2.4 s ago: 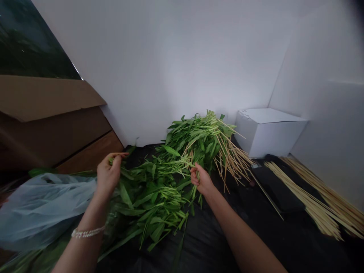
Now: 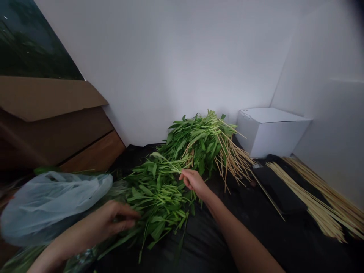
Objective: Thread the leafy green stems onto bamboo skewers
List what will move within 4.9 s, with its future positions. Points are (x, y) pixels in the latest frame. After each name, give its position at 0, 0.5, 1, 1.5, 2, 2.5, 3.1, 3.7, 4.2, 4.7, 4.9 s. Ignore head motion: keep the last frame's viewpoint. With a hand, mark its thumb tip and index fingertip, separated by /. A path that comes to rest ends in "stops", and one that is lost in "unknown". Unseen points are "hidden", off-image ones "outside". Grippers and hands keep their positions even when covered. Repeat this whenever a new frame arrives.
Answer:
bunch of trimmed green stems: (195, 196) (192, 198) (193, 198) (197, 183) (199, 183) (197, 183) (193, 191) (194, 191) (192, 193) (195, 187) (194, 190)
leafy green stem: (169, 164) (176, 174) (180, 174) hidden hidden hidden hidden hidden hidden hidden hidden
leafy green stem: hidden hidden hidden hidden (176, 160) (169, 147) (183, 169) (180, 167) stops
left hand: (134, 217)/(135, 211) (174, 179)/(176, 179) (179, 174)/(178, 182) (165, 184)/(169, 182) (170, 162)/(172, 162) (161, 152)/(163, 150) (172, 170)/(178, 164) (155, 167)/(155, 165) (171, 172)/(174, 169) (166, 173)/(169, 170) (164, 172)/(166, 173)
right hand: (182, 170)/(181, 180) (178, 175)/(180, 185) (180, 171)/(182, 182) (197, 163)/(194, 168) (199, 166)/(197, 166) (195, 168)/(193, 168) (186, 166)/(185, 171) (187, 166)/(185, 171) (184, 170)/(182, 175) (191, 164)/(190, 168) (187, 166)/(186, 172)

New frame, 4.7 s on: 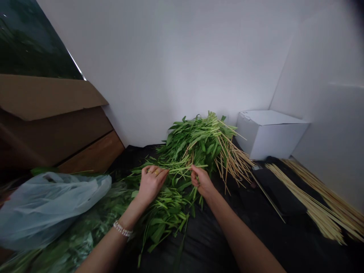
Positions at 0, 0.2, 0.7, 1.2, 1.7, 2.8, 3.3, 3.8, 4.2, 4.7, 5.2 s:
leafy green stem: hidden hidden hidden hidden hidden hidden hidden hidden (170, 162) (168, 152) (181, 170)
left hand: (166, 174)/(169, 172) (165, 173)/(166, 174) (152, 159)/(154, 160) (172, 177)/(177, 177) (154, 165)/(155, 171) (173, 174)/(172, 179) (151, 162)/(154, 162) (167, 177)/(171, 174) (165, 165)/(168, 165) (158, 155)/(159, 156) (174, 174)/(176, 172)
right hand: (192, 165)/(190, 170) (188, 167)/(186, 173) (190, 166)/(188, 171) (185, 169)/(187, 178) (187, 168)/(184, 173) (180, 173)/(177, 173) (199, 163)/(199, 169) (199, 164)/(200, 171) (196, 164)/(194, 169) (196, 163)/(194, 169) (188, 169)/(187, 172)

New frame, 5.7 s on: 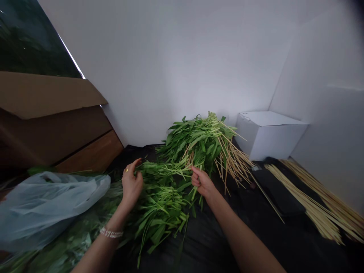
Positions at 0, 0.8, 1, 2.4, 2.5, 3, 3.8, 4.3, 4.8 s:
left hand: (139, 171)/(141, 159) (167, 176)/(169, 175) (161, 173)/(162, 174) (156, 163)/(157, 166) (166, 165)/(166, 168) (173, 178)/(173, 183) (165, 167)/(163, 168) (171, 170)/(173, 169) (173, 166)/(173, 165)
right hand: (192, 167)/(190, 168) (188, 169)/(189, 171) (188, 169)/(189, 171) (188, 169)/(188, 170) (186, 171)/(186, 171) (183, 171)/(181, 173) (193, 166)/(195, 174) (189, 169)/(188, 172) (188, 169)/(186, 169)

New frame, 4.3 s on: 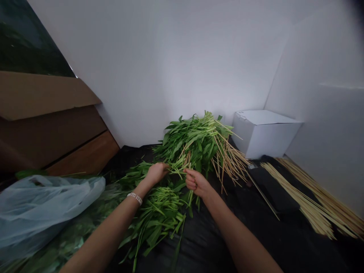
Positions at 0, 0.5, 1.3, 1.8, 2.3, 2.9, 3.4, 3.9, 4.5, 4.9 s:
bunch of trimmed green stems: (191, 193) (190, 191) (192, 189) (189, 193) (188, 195) (192, 183) (192, 184) (190, 191) stops
leafy green stem: (172, 167) (174, 161) (176, 171) (178, 174) (175, 175) hidden hidden hidden hidden hidden
leafy green stem: hidden hidden hidden hidden hidden hidden (163, 168) (170, 161) (179, 172) (181, 169)
left hand: (167, 171)/(169, 169) (169, 166)/(169, 165) (160, 166)/(161, 165) (173, 177)/(177, 171) (169, 177)/(172, 177) (127, 155)/(128, 157) (157, 176)/(160, 174) (159, 164)/(158, 165) (167, 171)/(165, 172) (162, 167)/(161, 168)
right hand: (185, 169)/(184, 172) (185, 169)/(183, 169) (188, 169)/(186, 169) (181, 172)/(182, 173) (179, 173)/(179, 175) (190, 164)/(190, 173) (190, 165)/(190, 173) (184, 170)/(185, 172) (180, 175)/(177, 169) (185, 169)/(183, 168)

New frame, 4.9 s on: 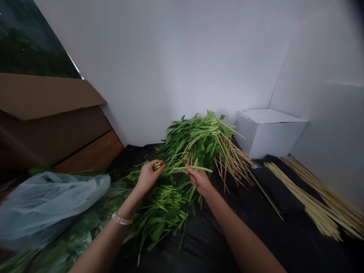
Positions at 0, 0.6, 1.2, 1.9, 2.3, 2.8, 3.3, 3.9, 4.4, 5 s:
left hand: (165, 165)/(164, 166) (170, 173)/(173, 171) (140, 156)/(142, 157) (171, 171)/(174, 170) (163, 168)/(164, 171) (169, 167)/(167, 168) (172, 174)/(174, 174) (168, 163)/(167, 164) (165, 160)/(166, 164) (176, 174)/(178, 173)

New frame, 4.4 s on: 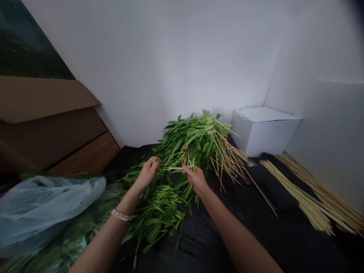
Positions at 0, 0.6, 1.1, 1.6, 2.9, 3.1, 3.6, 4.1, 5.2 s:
leafy green stem: hidden hidden hidden hidden (166, 157) (158, 151) (169, 160) (169, 166) (171, 168)
left hand: (161, 161)/(162, 164) (172, 175)/(174, 174) (135, 153)/(136, 154) (155, 181)/(158, 181) (160, 162)/(159, 161) (149, 157)/(150, 158) (166, 163)/(168, 160) (163, 172)/(168, 164) (157, 172)/(159, 170)
right hand: (184, 166)/(185, 168) (179, 169)/(180, 172) (190, 162)/(190, 171) (192, 161)/(193, 171) (186, 166)/(189, 171) (184, 169)/(188, 171) (183, 169)/(184, 169) (186, 167)/(187, 169) (190, 162)/(191, 169)

